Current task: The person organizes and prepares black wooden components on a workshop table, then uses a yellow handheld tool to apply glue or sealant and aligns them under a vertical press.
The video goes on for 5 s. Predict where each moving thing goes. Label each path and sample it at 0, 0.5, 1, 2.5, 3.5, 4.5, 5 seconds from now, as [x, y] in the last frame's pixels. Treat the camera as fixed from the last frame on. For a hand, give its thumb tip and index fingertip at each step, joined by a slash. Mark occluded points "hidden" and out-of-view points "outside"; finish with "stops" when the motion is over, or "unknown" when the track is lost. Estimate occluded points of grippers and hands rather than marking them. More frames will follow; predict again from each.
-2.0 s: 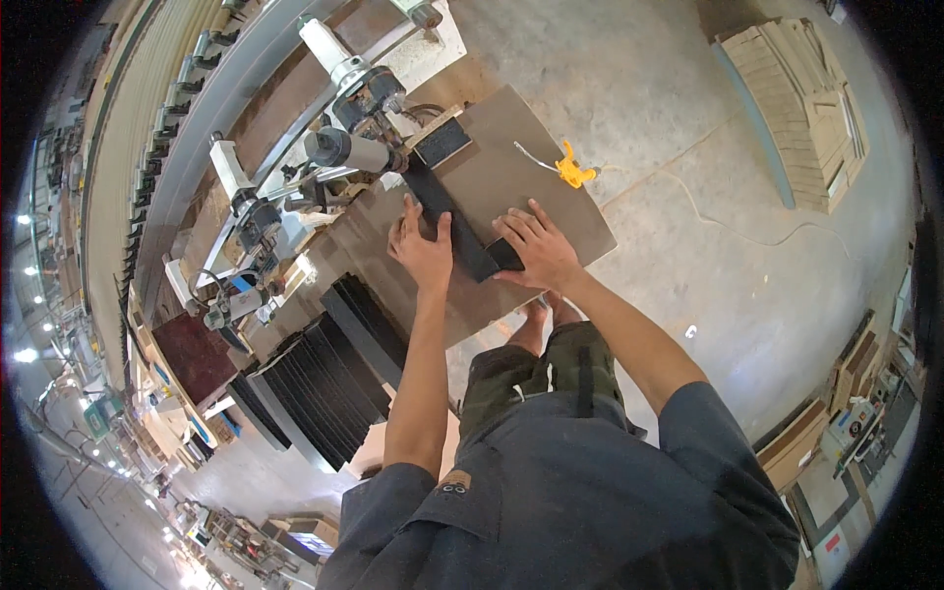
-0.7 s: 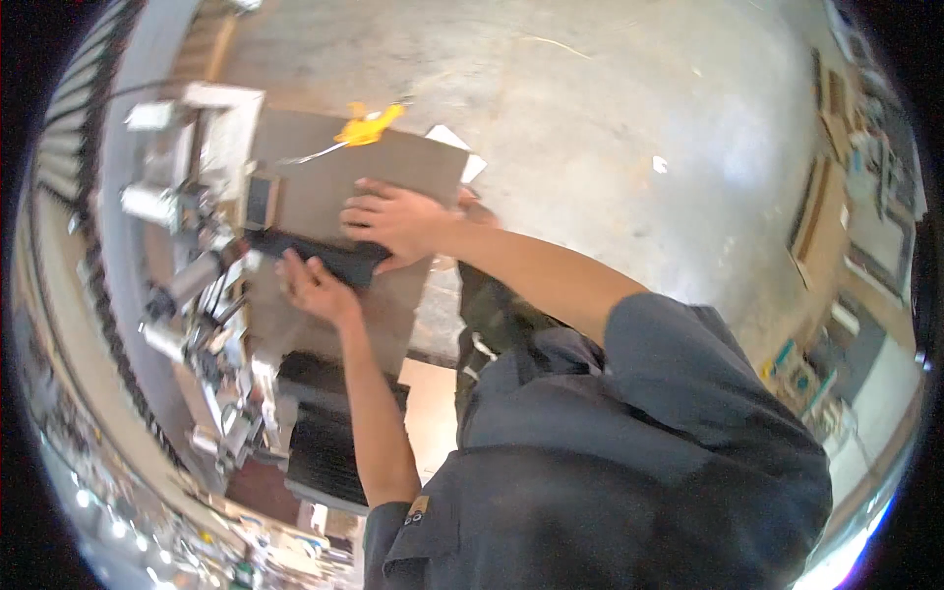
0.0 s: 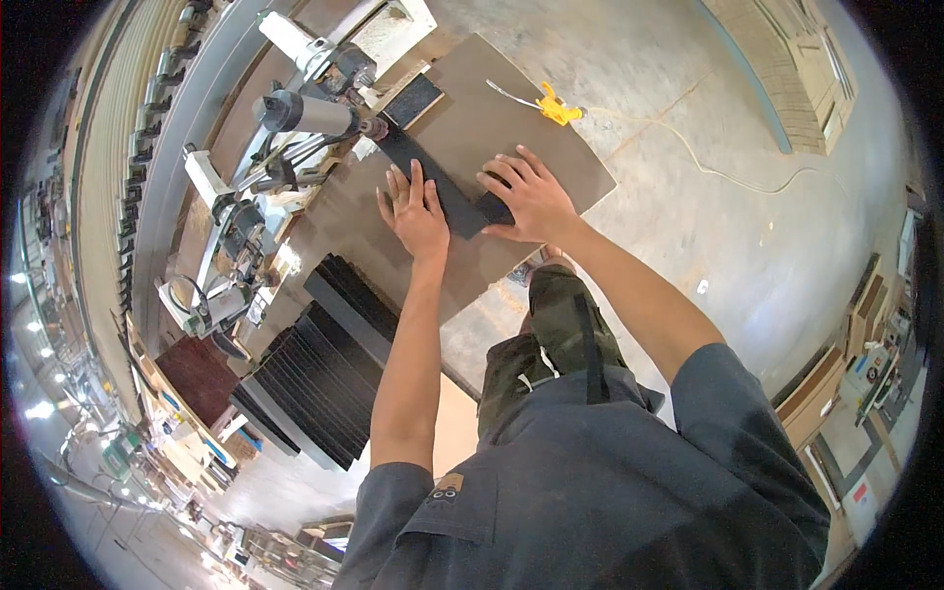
long black wooden strip: [432, 180] [431, 180] [434, 179] [433, 227] [430, 183] [418, 182] [424, 178]
small black block: [496, 208] [497, 206] hidden [498, 206] [498, 213] [477, 207] [482, 206]
left hand: [429, 179]/[416, 159] [433, 181]/[419, 160] [439, 181]/[426, 162] [425, 260]/[408, 225] [427, 187]/[406, 181] [398, 179]/[378, 178] [406, 175]/[383, 173]

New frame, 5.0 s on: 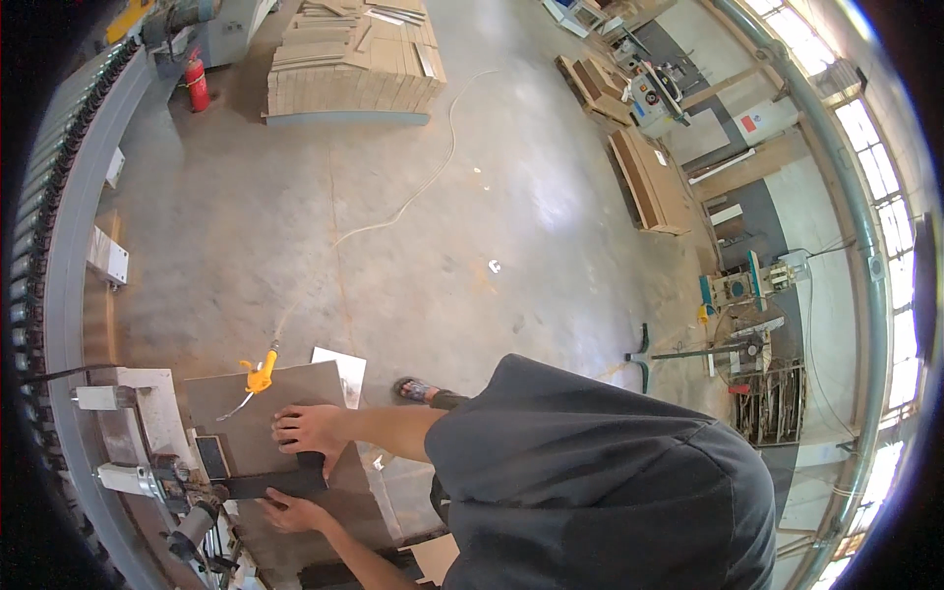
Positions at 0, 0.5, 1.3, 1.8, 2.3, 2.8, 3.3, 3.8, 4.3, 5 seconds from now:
long black wooden strip: [273, 484] [277, 487] [268, 474] [280, 486] [354, 589] stops
long black wooden strip: hidden hidden [382, 589] [382, 589] [382, 589] outside outside [295, 484] [266, 472] [277, 475]
small black block: [311, 460] [309, 460] [311, 443] [305, 436] [305, 438] [306, 440] [308, 442] [309, 446] [313, 446] [317, 454]
left hand: [267, 489]/[258, 501] [272, 495]/[270, 498] [280, 451]/[267, 486] [314, 468]/[301, 494] [384, 565]/[382, 587] [398, 587]/outside outside [323, 483]/[316, 506] [283, 467]/[279, 489] [282, 480]/[267, 497]
right hand: [331, 479]/[282, 449] [333, 479]/[283, 456] [328, 460]/[284, 433] [304, 440]/[283, 430] [300, 440]/[284, 430] [296, 438]/[283, 431] [298, 439]/[285, 434] [309, 444]/[288, 438] [319, 456]/[290, 436] [331, 468]/[294, 446]

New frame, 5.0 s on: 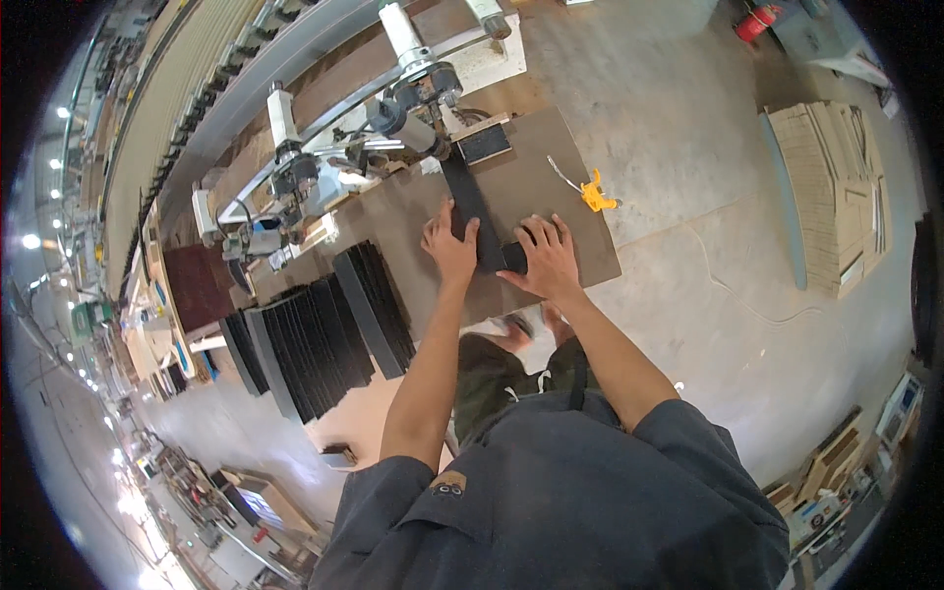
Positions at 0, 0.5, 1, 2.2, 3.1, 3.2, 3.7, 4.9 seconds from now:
long black wooden strip: [470, 208] [475, 213] [476, 211] [476, 213] [470, 216] [478, 213] [459, 238] [471, 212]
left hand: [473, 218]/[448, 201] [482, 224]/[458, 201] [482, 220]/[462, 199] [481, 219]/[451, 199] [468, 223]/[450, 200] [463, 227]/[461, 192] [463, 260]/[480, 245] [470, 205]/[443, 183]
right hand: [503, 272]/[520, 231] [504, 277]/[522, 235] [504, 273]/[521, 230] [505, 272]/[521, 229] [501, 273]/[518, 231] [505, 272]/[522, 229] [508, 246]/[521, 222] [500, 275]/[517, 224]

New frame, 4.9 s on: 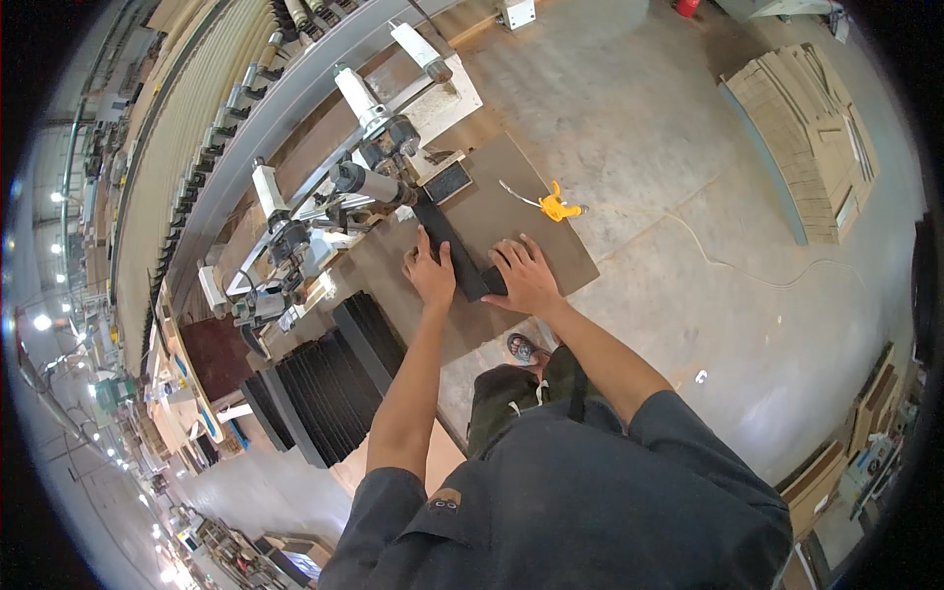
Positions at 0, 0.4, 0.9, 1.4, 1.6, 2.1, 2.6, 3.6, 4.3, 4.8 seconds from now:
long black wooden strip: [451, 248] [447, 252] [445, 246] [451, 253] [450, 251] [450, 250] [449, 252] [435, 267] [366, 360] [366, 360]
small black block: [496, 280] [494, 284] [488, 277] [496, 282] [495, 281] [494, 282] [495, 284] [503, 270] [507, 263] [515, 257]
left hand: [447, 241]/[419, 226] [447, 248]/[423, 231] [440, 238]/[420, 222] [444, 246]/[425, 229] [448, 244]/[430, 225] [446, 246]/[431, 227] [448, 248]/[441, 232] [459, 297]/[421, 283] [376, 365]/[350, 371] [376, 378]/[361, 376]
right hand: [485, 300]/[492, 250] [484, 302]/[491, 255] [482, 298]/[489, 251] [483, 301]/[492, 252] [484, 301]/[493, 252] [485, 300]/[494, 253] [486, 300]/[494, 254] [502, 274]/[498, 250] [506, 264]/[502, 242] [517, 257]/[512, 238]

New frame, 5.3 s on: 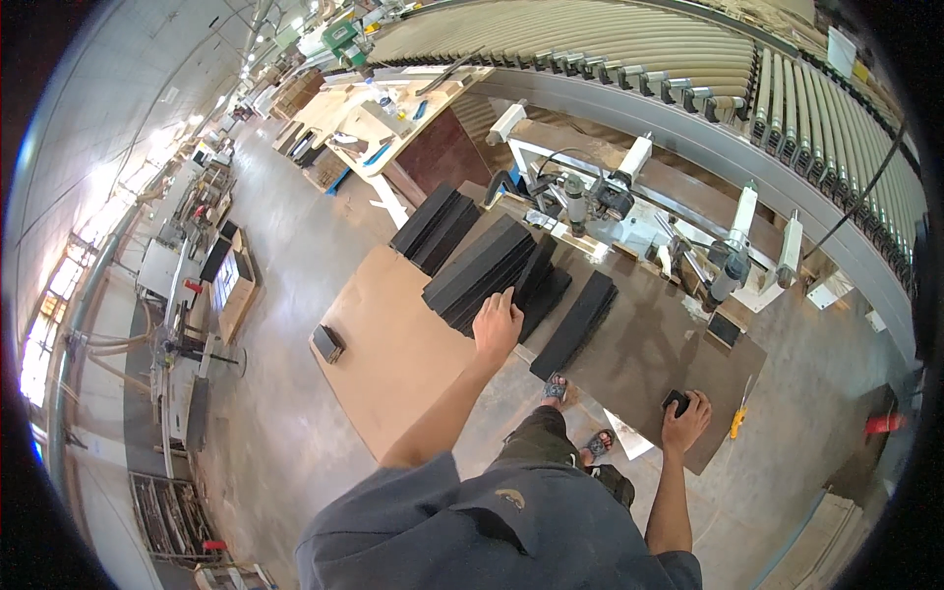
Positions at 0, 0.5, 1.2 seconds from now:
long black wooden strip: [533, 273] [643, 356] [670, 354]
left hand: [513, 306]/[513, 287] [628, 363]/[634, 344] [660, 357]/[668, 331]

